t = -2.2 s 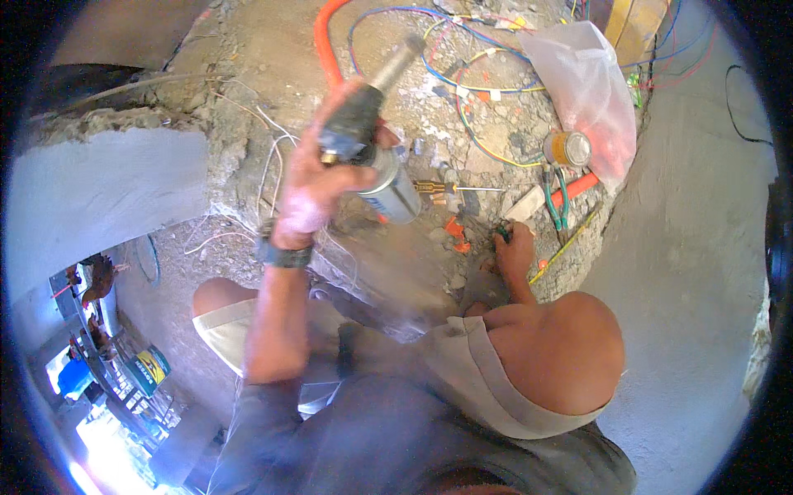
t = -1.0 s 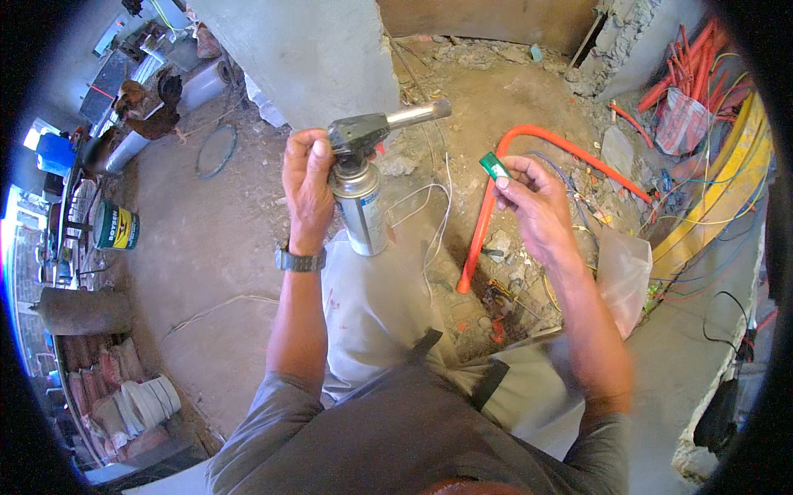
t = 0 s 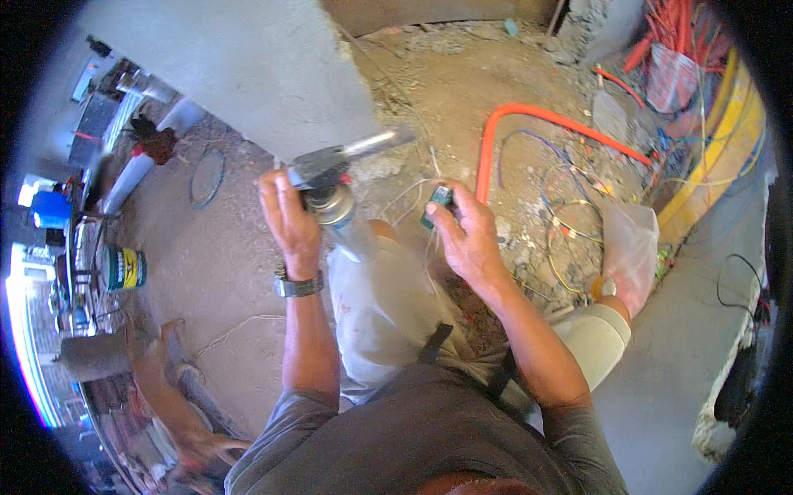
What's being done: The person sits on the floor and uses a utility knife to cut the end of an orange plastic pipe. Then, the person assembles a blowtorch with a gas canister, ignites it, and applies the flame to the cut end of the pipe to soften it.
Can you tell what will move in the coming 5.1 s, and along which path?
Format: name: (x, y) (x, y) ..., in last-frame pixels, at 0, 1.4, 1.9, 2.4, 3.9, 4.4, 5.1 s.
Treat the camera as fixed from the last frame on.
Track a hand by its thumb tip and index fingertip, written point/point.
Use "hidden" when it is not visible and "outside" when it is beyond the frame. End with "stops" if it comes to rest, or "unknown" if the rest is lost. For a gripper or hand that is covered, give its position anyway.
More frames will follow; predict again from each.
black blowtorch head with metal nozzle: (320, 168) (358, 115) (480, 91) (533, 110) (568, 179) (588, 183) (534, 77)
white and blue gas canister: (346, 225) (363, 193) (477, 178) (504, 186) (515, 196) (536, 207) (508, 182)
small green lighter: (436, 207) (415, 212) (503, 209) (523, 221) (608, 166) (618, 198) (576, 222)
left hand: (278, 183)/(291, 178) (314, 124)/(316, 119) (436, 81)/(460, 82) (531, 182)/(508, 128) (528, 227)/(539, 169) (548, 234)/(553, 168) (557, 172)/(500, 92)
right hand: (430, 209)/(430, 194) (389, 229)/(401, 182) (471, 214)/(484, 181) (502, 228)/(516, 193) (587, 193)/(577, 147) (591, 215)/(585, 158) (535, 235)/(541, 192)

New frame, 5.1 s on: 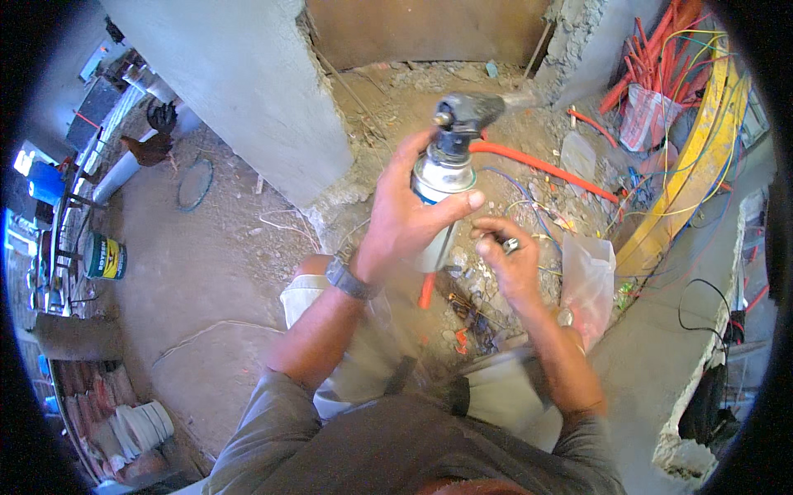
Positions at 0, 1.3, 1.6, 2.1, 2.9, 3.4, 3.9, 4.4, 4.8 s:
black blowtorch head with metal nozzle: (466, 118) (498, 167) (510, 190) (639, 197) (546, 222) (544, 228) (531, 230) (519, 232) (510, 241)
white and blue gas canister: (436, 204) (434, 202) (422, 207) (394, 177) (421, 215) (407, 252) (415, 273) stops
small green lighter: (509, 246) (549, 264) (533, 255) (535, 260) (538, 267) (542, 268) (537, 275) (537, 266) (536, 258)
left hand: (478, 197)/(438, 131) (478, 214)/(472, 168) (468, 229)/(479, 188) (415, 198)/(404, 162) (436, 232)/(420, 198) (418, 262)/(407, 239) (419, 284)/(421, 262) (427, 282)/(427, 260) (451, 251)/(445, 238)
right hand: (469, 255)/(480, 219) (561, 219)/(546, 219) (494, 209)/(496, 210) (628, 202)/(625, 200) (568, 207)/(536, 230) (560, 212)/(536, 224) (533, 220)/(515, 232) (510, 234)/(501, 241) (495, 255)/(511, 258)

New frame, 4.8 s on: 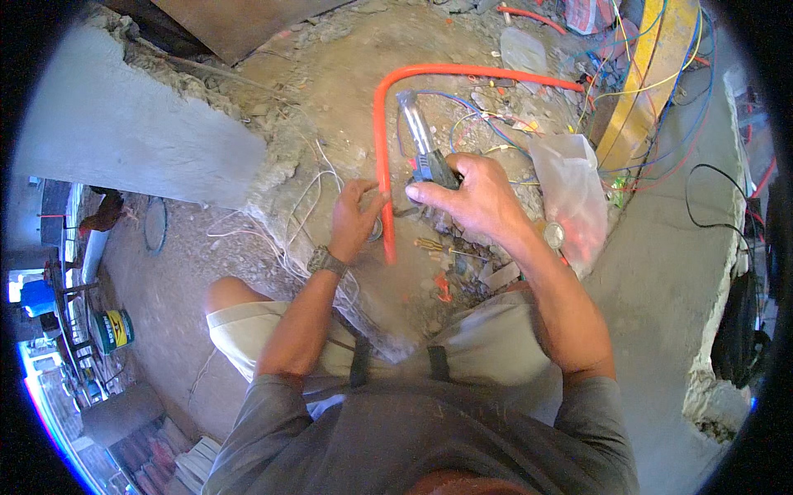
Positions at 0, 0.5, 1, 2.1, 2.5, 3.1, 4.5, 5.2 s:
black blowtorch head with metal nozzle: (432, 170) (394, 163) (392, 163) (401, 163) (401, 159) (326, 140) (302, 139) (350, 162)
small green lighter: (472, 182) (467, 169) hidden hidden (452, 219) (450, 226) (446, 174) (414, 198)
left hand: (385, 199)/(377, 186) (375, 155)/(397, 157) (371, 154)/(391, 153) (382, 150)/(398, 157) (374, 150)/(393, 143) (296, 125)/(320, 129) (269, 137)/(291, 129) (317, 144)/(340, 142)
right hand: (413, 194)/(444, 189) (426, 178)/(443, 173) (421, 178)/(426, 194) (430, 180)/(434, 190) (441, 163)/(434, 184) (429, 211)/(420, 207) (447, 139)/(430, 173) (408, 164)/(397, 200)

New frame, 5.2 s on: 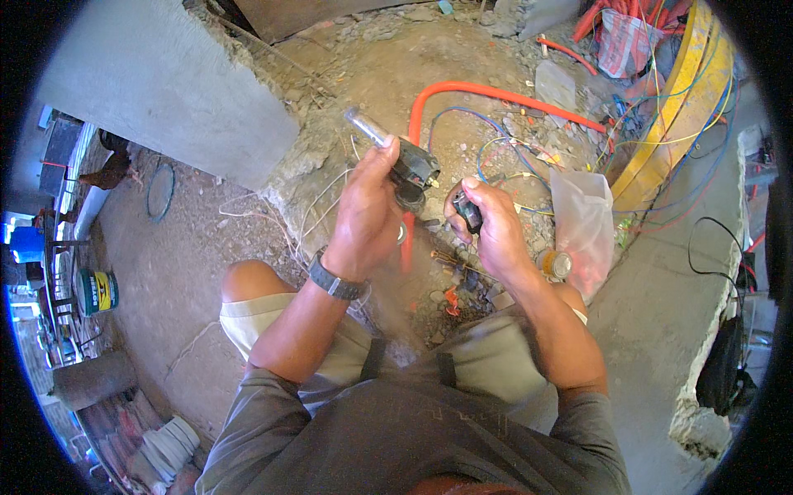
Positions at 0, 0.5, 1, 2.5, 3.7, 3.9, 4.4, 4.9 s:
black blowtorch head with metal nozzle: (411, 166) (410, 164) (420, 167) (451, 189) (454, 203) (490, 164) (511, 185) (492, 267)
small green lighter: (468, 212) (466, 208) (464, 208) (485, 200) (496, 216) (523, 187) (533, 210) hidden
left hand: (383, 141)/(405, 144) (379, 139)/(400, 142) (388, 141)/(414, 146) (461, 211)/(434, 173) (387, 147)/(424, 172) (220, 207)/(219, 195) (322, 276)/(303, 243) (371, 260)/(358, 229)
right hand: (469, 179)/(451, 210) (469, 180)/(457, 190) (466, 181)/(452, 186) (489, 179)/(479, 184) (467, 228)/(471, 190) (487, 191)/(498, 171) (513, 191)/(511, 196) (491, 273)/(491, 275)

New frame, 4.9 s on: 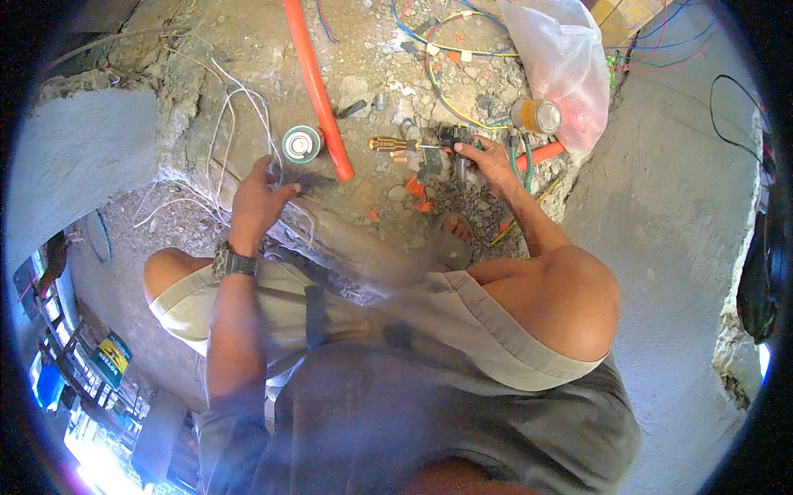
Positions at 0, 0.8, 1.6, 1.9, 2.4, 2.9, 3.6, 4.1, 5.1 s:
black blowtorch head with metal nozzle: (456, 137) (435, 127) (258, 67) (261, 67) (294, 92) (292, 73) (312, 75) (320, 90) (317, 45)
left hand: (295, 189)/(267, 158) (362, 158)/(359, 132) (225, 110)/(192, 98) (220, 103)/(205, 95) (242, 123)/(205, 115) (260, 126)/(213, 88) (268, 83)/(255, 85) (279, 104)/(247, 97) (251, 97)/(240, 74)
right hand: (456, 146)/(458, 147) (442, 148)/(450, 116) (334, 93)/(272, 10) (332, 99)/(263, 18) (343, 144)/(316, 49) (337, 122)/(287, 18) (318, 123)/(288, 42) (332, 148)/(305, 61) (350, 98)/(301, 5)

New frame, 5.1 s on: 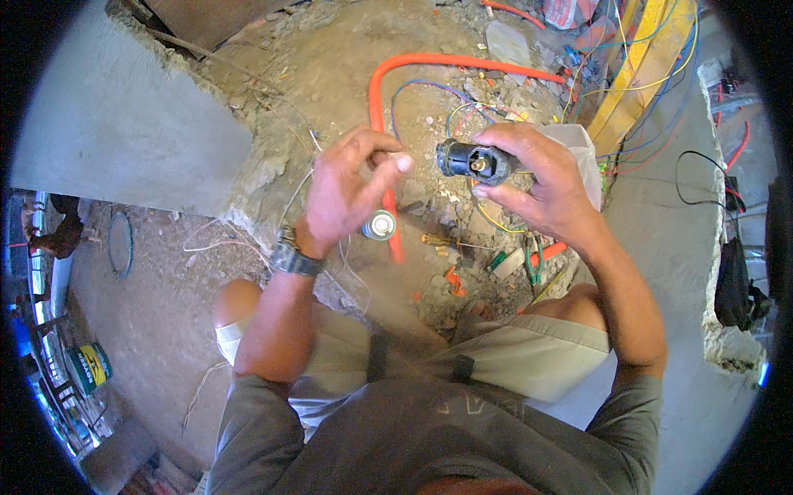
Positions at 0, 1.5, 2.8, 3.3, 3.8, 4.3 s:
black blowtorch head with metal nozzle: (478, 162) (524, 149) (489, 187) (507, 165) (504, 158) (492, 211)
white and blue gas canister: (379, 225) (403, 172) (424, 236) (374, 185) (394, 218) (401, 218)
left hand: (404, 176)/(393, 157) (412, 206)/(407, 135) (415, 259)/(441, 163) (391, 221)/(384, 140) (387, 188)/(413, 162) (410, 272)/(415, 170)
right hand: (483, 193)/(481, 141) (521, 172)/(517, 122) (484, 208)/(485, 162) (493, 194)/(499, 141) (491, 183)/(495, 136) (482, 233)/(475, 185)

